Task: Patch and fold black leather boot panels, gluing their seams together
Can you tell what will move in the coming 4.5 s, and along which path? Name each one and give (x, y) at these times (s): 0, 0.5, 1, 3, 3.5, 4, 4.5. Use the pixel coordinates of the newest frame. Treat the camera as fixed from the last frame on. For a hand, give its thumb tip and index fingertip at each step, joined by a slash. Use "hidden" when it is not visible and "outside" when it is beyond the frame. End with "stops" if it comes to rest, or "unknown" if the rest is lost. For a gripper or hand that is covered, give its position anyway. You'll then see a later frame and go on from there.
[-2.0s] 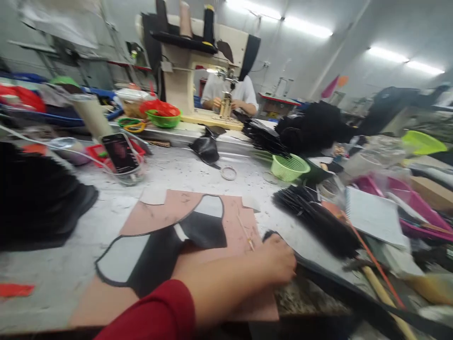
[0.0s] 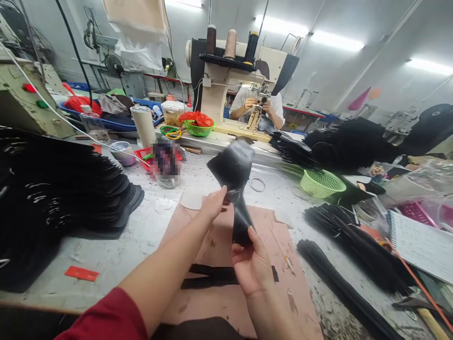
black leather boot panel: (236, 187) (215, 219) (232, 199) (226, 241) (226, 241) (226, 237) (225, 237)
black fabric strip: (219, 270) (219, 270) (219, 270) (219, 270) (196, 265) (190, 263) hidden
left hand: (228, 188)/(231, 200) (187, 219)/(189, 217) (190, 201)/(192, 205) (193, 306)/(194, 293) (197, 307)/(194, 297) (204, 303)/(199, 292) (213, 301)/(210, 275)
right hand: (248, 227)/(249, 224) (231, 228)/(231, 239) (256, 206)/(256, 208) (207, 267)/(213, 265) (207, 265)/(209, 259) unknown

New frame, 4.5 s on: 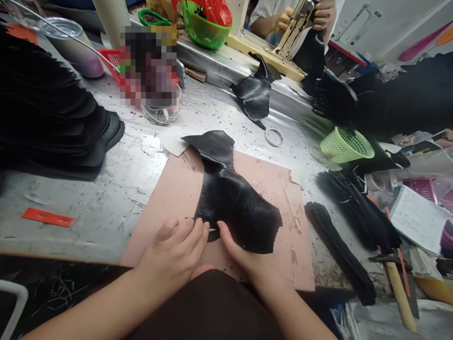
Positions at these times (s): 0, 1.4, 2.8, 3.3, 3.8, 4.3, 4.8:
black leather boot panel: (228, 192) (228, 185) (240, 196) (237, 200) (237, 197) (239, 196) (243, 197)
black fabric strip: (214, 235) hidden (205, 230) (212, 237) stops
black fabric strip: hidden hidden (199, 226) (198, 230) (196, 225) (201, 222) (206, 219)
left hand: (214, 257)/(209, 229) (232, 255)/(223, 224) (235, 234)/(232, 230) (235, 239)/(234, 229) (241, 242)/(238, 241) (246, 242)/(235, 228) (244, 239)/(235, 227)
right hand: (221, 223)/(224, 211) (242, 217)/(240, 204) (240, 242)/(237, 219) (245, 249)/(240, 228) (255, 243)/(246, 233) (255, 239)/(247, 230) (255, 245)/(248, 233)

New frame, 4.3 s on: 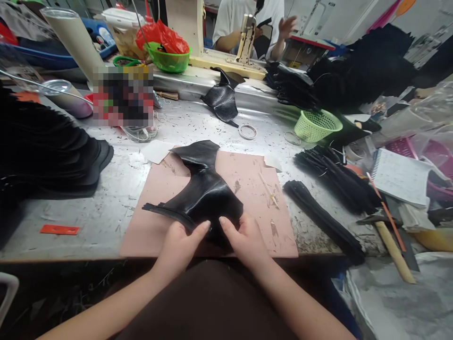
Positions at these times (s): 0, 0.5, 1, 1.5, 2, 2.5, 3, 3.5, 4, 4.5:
black fabric strip: (164, 205) (166, 202) hidden hidden hidden hidden (175, 207) (168, 207) (165, 206) (163, 212)
left hand: (212, 219)/(210, 214) (213, 219)/(211, 213) (215, 219)/(211, 215) (220, 219)/(218, 221) (220, 216)/(215, 208) (226, 221)/(221, 217) (224, 224)/(219, 222) (223, 223)/(218, 224) (220, 220)/(215, 229) unknown
right hand: (221, 216)/(217, 212) (220, 220)/(217, 214) (219, 220)/(217, 217) (226, 227)/(224, 226) (232, 226)/(226, 224) (234, 226)/(234, 217) (235, 227)/(238, 215) (230, 226)/(230, 212) (225, 224)/(223, 223) (226, 220)/(230, 223)

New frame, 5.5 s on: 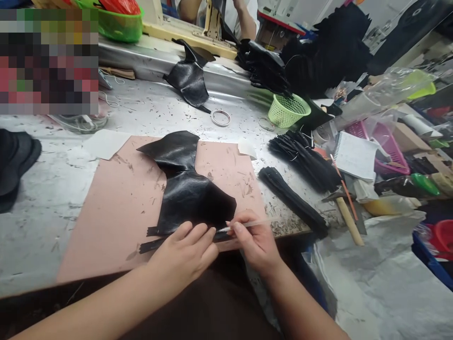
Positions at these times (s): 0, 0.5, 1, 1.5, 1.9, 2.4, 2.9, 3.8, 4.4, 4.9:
white marking pen: (246, 225) (238, 226) (238, 227) (237, 228) (237, 229) (238, 228) (238, 229) (239, 239) stops
right hand: (237, 224)/(232, 231) (227, 227)/(223, 234) (227, 228)/(223, 234) (227, 231)/(223, 237) (227, 231)/(222, 238) (228, 229)/(223, 236) (229, 229)/(223, 235) (228, 236)/(221, 240) stops

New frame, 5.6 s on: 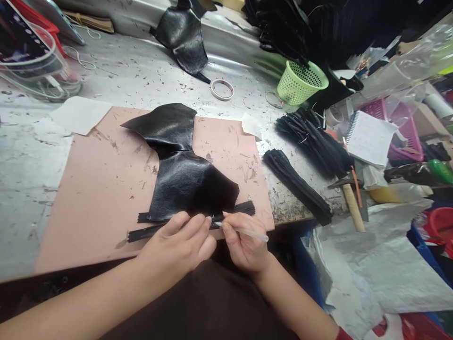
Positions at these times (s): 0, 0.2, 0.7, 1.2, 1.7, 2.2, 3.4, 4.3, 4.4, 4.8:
black leather boot panel: (184, 165) (184, 165) (184, 165) (184, 165) (166, 175) (172, 196) (118, 238) (132, 255) (133, 255) (125, 259)
black fabric strip: (212, 223) (212, 223) (212, 223) (212, 223) (195, 235) (386, 150) (77, 172) (82, 168) (35, 114) (75, 118)
white marking pen: (242, 230) (244, 230) (243, 230) (256, 174) hidden hidden hidden hidden hidden hidden
left hand: (202, 234)/(204, 241) (202, 234)/(203, 241) (203, 234)/(204, 242) (175, 225)/(178, 227) (132, 268)/(156, 221) (103, 140)/(97, 146) unknown
right hand: (228, 225)/(220, 228) (229, 224)/(221, 227) (229, 224)/(221, 227) (254, 173)/(256, 179) (197, 218)/(194, 224) (415, 137)/(387, 149) (111, 199)/(64, 201) (81, 213)/(105, 221) (88, 221)/(115, 227) (96, 221)/(83, 232)

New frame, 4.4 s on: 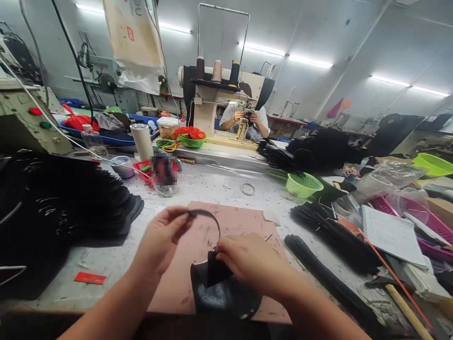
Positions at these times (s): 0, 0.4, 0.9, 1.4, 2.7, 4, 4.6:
black fabric strip: (209, 215) (210, 214) (229, 213) (231, 235) (232, 237) (227, 238) (226, 239)
left hand: (191, 216)/(184, 211) (196, 218)/(192, 210) (218, 221)/(214, 216) (217, 253)/(215, 245) (219, 259)/(219, 251) (213, 265)/(218, 269) (213, 265)/(221, 273)
right hand: (220, 255)/(224, 262) (220, 256)/(216, 261) (225, 252)/(225, 254) (221, 259)/(221, 261) (225, 261)/(230, 265) (229, 261)/(231, 271) (228, 263)/(228, 269)

